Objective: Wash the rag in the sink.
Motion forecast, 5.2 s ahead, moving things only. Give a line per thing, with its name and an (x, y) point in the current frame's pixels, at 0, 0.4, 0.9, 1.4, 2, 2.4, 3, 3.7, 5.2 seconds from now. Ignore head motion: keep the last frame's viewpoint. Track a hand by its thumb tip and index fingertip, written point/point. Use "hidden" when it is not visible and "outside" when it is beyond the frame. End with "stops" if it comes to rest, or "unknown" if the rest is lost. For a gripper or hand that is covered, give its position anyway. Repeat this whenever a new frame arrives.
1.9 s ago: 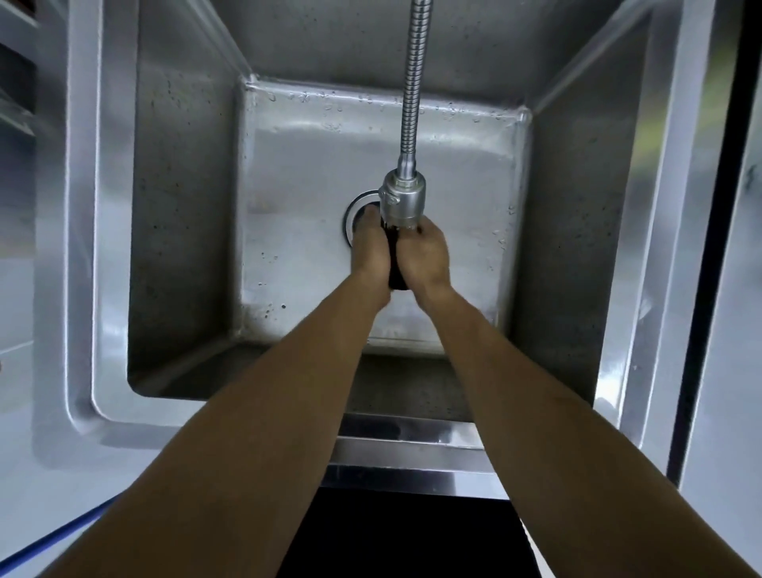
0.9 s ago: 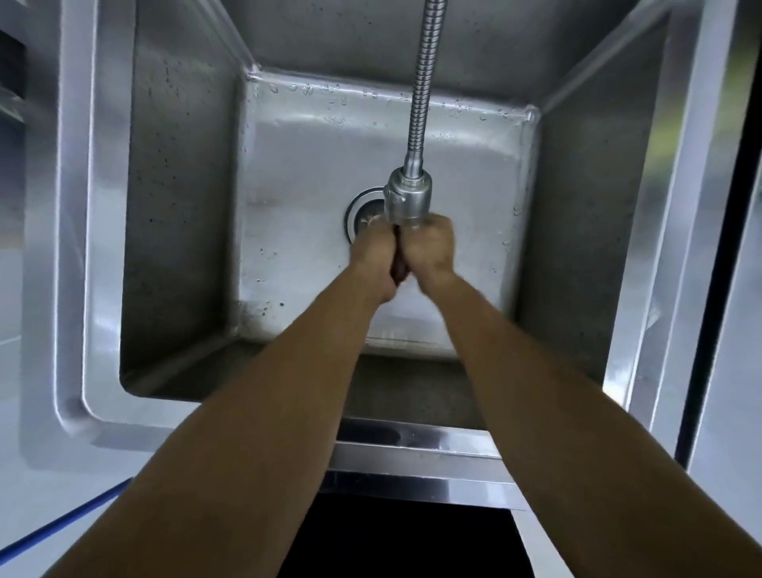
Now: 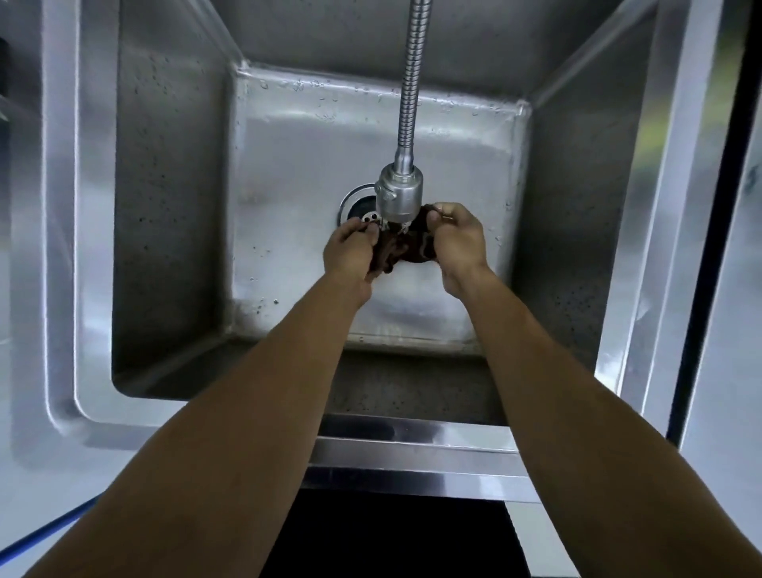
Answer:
brown rag: (402, 244) (373, 262) (407, 259) (403, 246) (396, 259) (392, 269) (389, 267) (394, 259) (387, 212)
left hand: (376, 233)/(372, 222) (382, 225)/(400, 240) (402, 227)/(414, 248) (378, 229)/(369, 248) (390, 216)/(389, 224) (398, 213)/(403, 222) (393, 218)/(407, 234) (394, 222)/(401, 238) (374, 70)/(379, 83)
right hand: (436, 219)/(425, 216) (378, 225)/(371, 260) (413, 211)/(410, 234) (434, 203)/(437, 213) (367, 216)/(365, 242) (390, 214)/(392, 235) (388, 214)/(386, 238) (408, 204)/(406, 236) (404, 232)/(388, 179)

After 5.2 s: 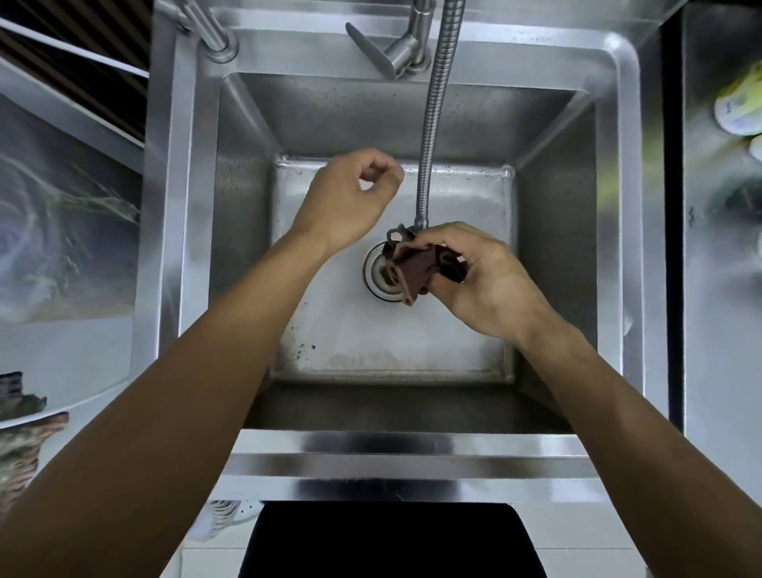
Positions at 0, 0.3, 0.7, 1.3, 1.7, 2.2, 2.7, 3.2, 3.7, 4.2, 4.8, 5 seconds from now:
brown rag: (414, 265) (404, 244) (404, 235) (404, 246) (390, 316) (401, 321) (403, 312) (450, 285) (426, 301) (395, 311) (407, 311) (407, 295)
metal faucet lever handle: (374, 51) (374, 51) (369, 46) (391, 64) stops
left hand: (398, 168)/(401, 175) (403, 78)/(395, 87) (394, 61)/(388, 63) (400, 187)/(410, 216) (396, 263)/(406, 311) (393, 341)/(399, 333) (353, 312)/(378, 293) (468, 351)/(464, 311) (417, 317)/(435, 273) (387, 247)/(389, 275) (389, 301)/(416, 259) (377, 293)/(399, 262)
right hand: (428, 279)/(413, 241) (423, 252)/(400, 220) (422, 234)/(395, 205) (412, 247)/(411, 221) (411, 324)/(411, 303) (437, 329)/(417, 291) (440, 318)/(441, 328) (419, 287)/(446, 288) (459, 334)/(456, 289) (420, 309)/(385, 284) (406, 311)/(408, 309) (401, 326)/(407, 319)

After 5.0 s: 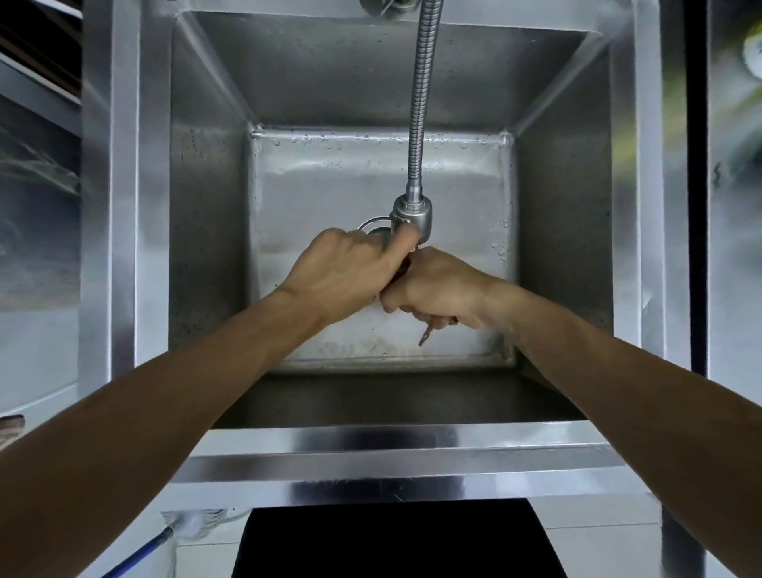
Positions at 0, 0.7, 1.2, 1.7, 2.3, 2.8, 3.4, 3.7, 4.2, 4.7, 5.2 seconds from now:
brown rag: (400, 272) (391, 290) (384, 289) (408, 304) (400, 296) (380, 302) (381, 311) (391, 301) (392, 301) (421, 283) (414, 326)
left hand: (366, 271)/(390, 234) (414, 294)/(397, 308) (395, 328)/(374, 315) (391, 295)/(414, 264) (380, 315)/(392, 307) (384, 347)/(361, 323) (376, 357)/(364, 329) (367, 297)/(374, 301) (372, 286)/(380, 286) (408, 273)/(405, 308) (413, 342)/(404, 348)
right hand: (395, 306)/(401, 299) (422, 305)/(402, 255) (405, 324)/(397, 263) (417, 308)/(412, 313) (401, 324)/(406, 274) (380, 327)/(382, 270) (388, 307)/(395, 297) (402, 310)/(401, 313) (407, 341)/(416, 311) (424, 323)/(441, 248) (416, 314)/(422, 305)

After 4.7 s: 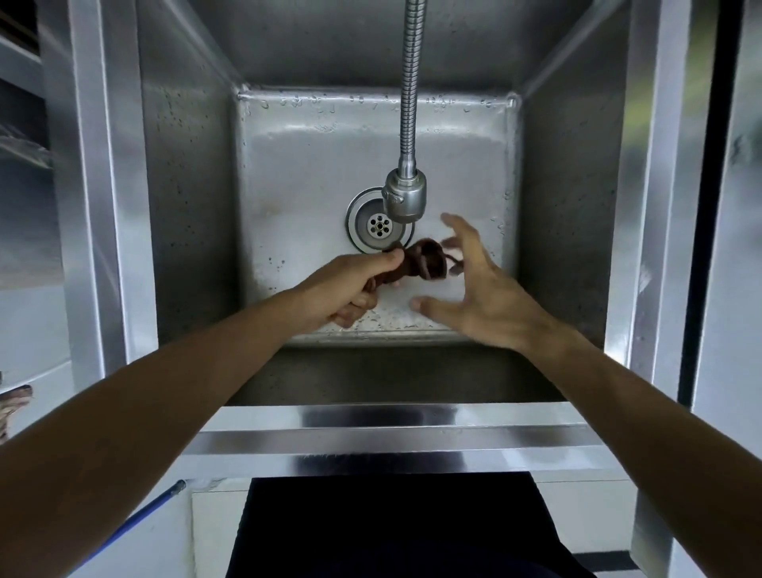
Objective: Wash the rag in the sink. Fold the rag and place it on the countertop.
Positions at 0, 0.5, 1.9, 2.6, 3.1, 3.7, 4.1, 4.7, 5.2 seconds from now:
brown rag: (414, 262) (406, 306) (387, 283) (385, 275) (376, 274) (382, 259) (364, 238) (252, 275) (744, 376)
left hand: (400, 252)/(397, 287) (404, 323)/(395, 329) (382, 257)/(379, 262) (379, 296)/(377, 268) (371, 282)/(389, 257) (377, 254)/(380, 229) (305, 215)/(308, 189) (171, 175)/(172, 116) unknown
right hand: (415, 303)/(435, 225) (408, 294)/(415, 283) (381, 333)/(407, 313) (399, 285)/(393, 276) (375, 270)/(376, 252) (384, 265)/(394, 242) (479, 290)/(471, 282) (310, 239)/(325, 223) outside

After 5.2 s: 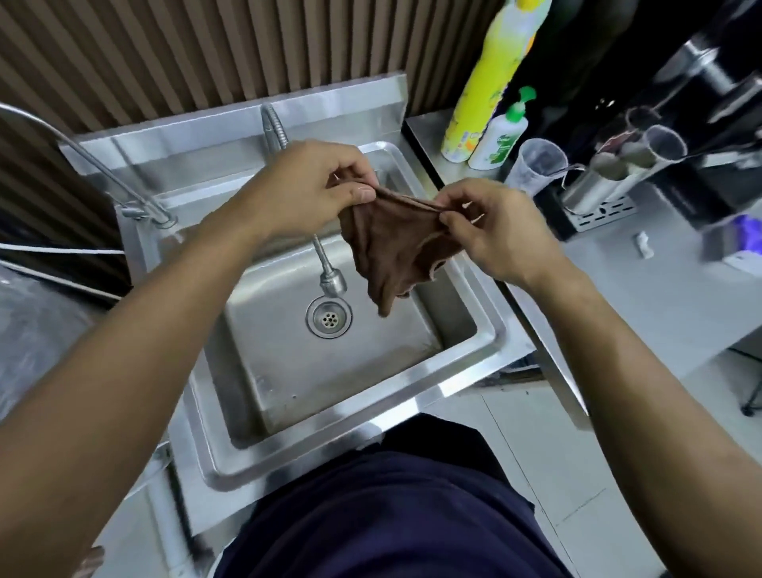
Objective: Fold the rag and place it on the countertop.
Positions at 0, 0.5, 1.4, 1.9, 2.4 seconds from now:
brown rag: (398, 242) (660, 288) (604, 333) (588, 333) (589, 332)
left hand: (370, 195)/(374, 193) (640, 256)/(636, 249) (609, 360)/(603, 352) (601, 362)/(582, 337) (594, 361)/(584, 335)
right hand: (450, 217)/(436, 211) (714, 273)/(708, 267) (642, 352)/(626, 339) (607, 360)/(597, 334) (609, 353)/(599, 335)

